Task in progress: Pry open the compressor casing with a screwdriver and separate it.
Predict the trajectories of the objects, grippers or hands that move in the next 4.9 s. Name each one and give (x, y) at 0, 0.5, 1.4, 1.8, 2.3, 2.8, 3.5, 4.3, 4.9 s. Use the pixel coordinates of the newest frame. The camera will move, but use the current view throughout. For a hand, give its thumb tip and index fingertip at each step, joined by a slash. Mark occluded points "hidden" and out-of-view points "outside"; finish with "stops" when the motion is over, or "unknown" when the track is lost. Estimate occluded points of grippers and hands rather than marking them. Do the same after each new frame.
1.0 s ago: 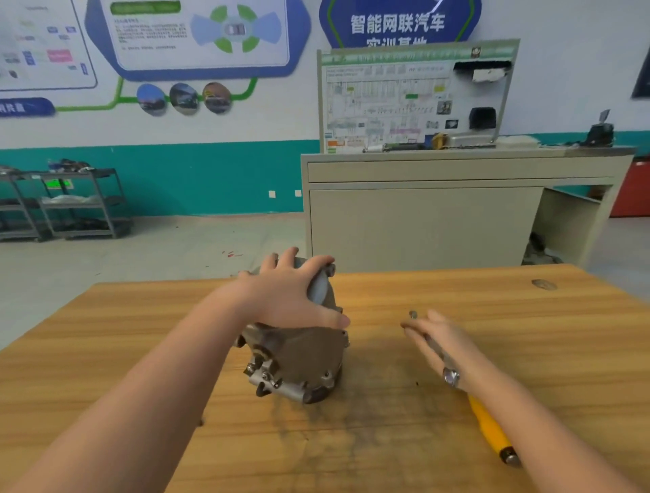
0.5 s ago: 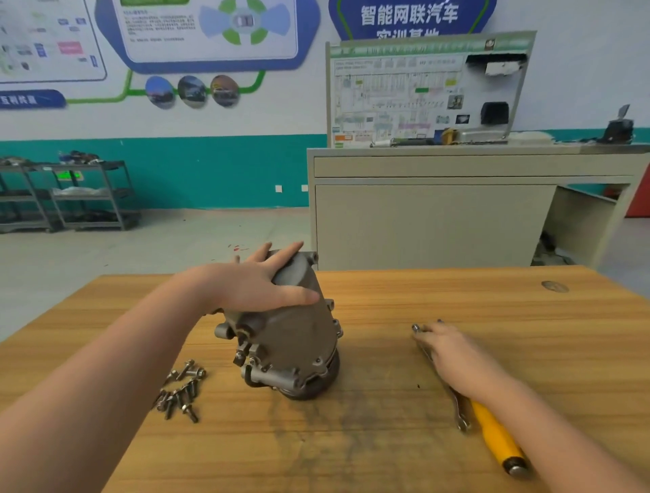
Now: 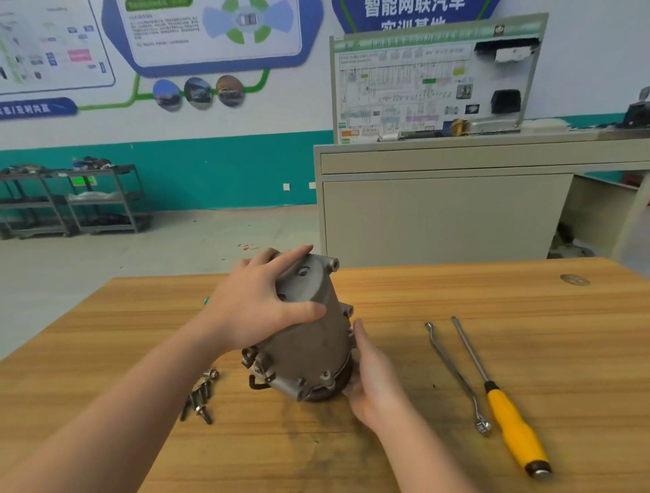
grey metal compressor casing: (300, 327) (337, 348) (347, 364) (340, 355) (336, 346) (331, 349) stops
compressor end plate with black pulley: (330, 382) (402, 347) (413, 351) (404, 344) (393, 334) stops
yellow-handled screwdriver: (505, 412) (505, 412) (505, 412) (500, 379) (474, 419) (456, 464) (463, 463) (381, 461) (450, 408)
left hand: (323, 304)/(311, 239) (328, 344)/(302, 281) (386, 318)/(368, 284) (382, 305)/(362, 281) (341, 285)/(335, 290) (369, 313)/(347, 289) (372, 323)/(350, 287) (356, 295)/(341, 284) (352, 295)/(340, 289)
right hand: (353, 319)/(331, 330) (382, 306)/(377, 333) (482, 373)/(529, 387) (476, 360)/(481, 375) (447, 409)/(441, 399) (426, 449)/(451, 443) (431, 450)/(434, 450) (376, 436)/(373, 440) (411, 375)/(400, 412)

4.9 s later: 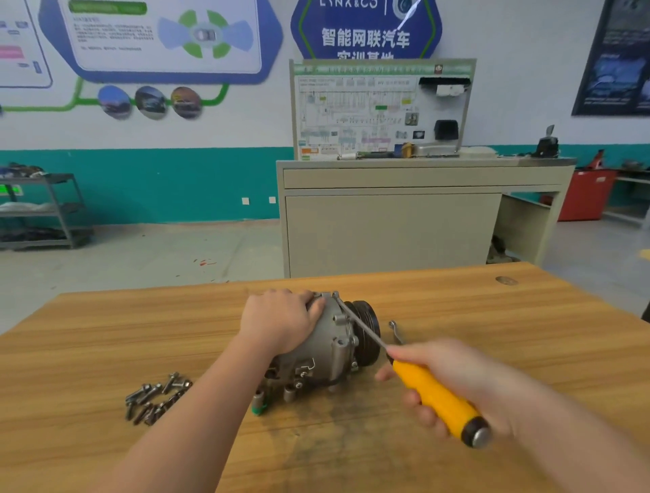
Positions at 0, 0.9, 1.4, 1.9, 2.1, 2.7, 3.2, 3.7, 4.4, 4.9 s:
grey metal compressor casing: (305, 348) (300, 333) (307, 355) (293, 350) (292, 343) (291, 364) (319, 361) (376, 325) (403, 294) (364, 270)
compressor end plate with black pulley: (364, 333) (362, 325) (362, 327) (362, 334) (357, 340) (367, 362) (396, 364) (426, 378) (403, 373) (403, 373)
yellow-handled screwdriver: (416, 378) (295, 377) (433, 325) (455, 352) (463, 362) stops
left hand: (326, 296)/(314, 292) (336, 317)/(304, 306) (342, 324)/(310, 296) (327, 323)/(313, 288) (302, 284)/(297, 276) (261, 351)/(264, 344) (296, 356)/(276, 301) (388, 308)/(361, 249) (443, 287)/(420, 210) (364, 259)/(342, 183)
right hand: (383, 357)/(375, 390) (311, 331)/(310, 335) (415, 307)/(422, 323) (388, 314)/(409, 305) (342, 298)/(353, 291) (348, 334)/(365, 311) (369, 355)/(384, 327) (417, 337)/(432, 294) (386, 332)/(426, 245) (346, 307)/(372, 192)

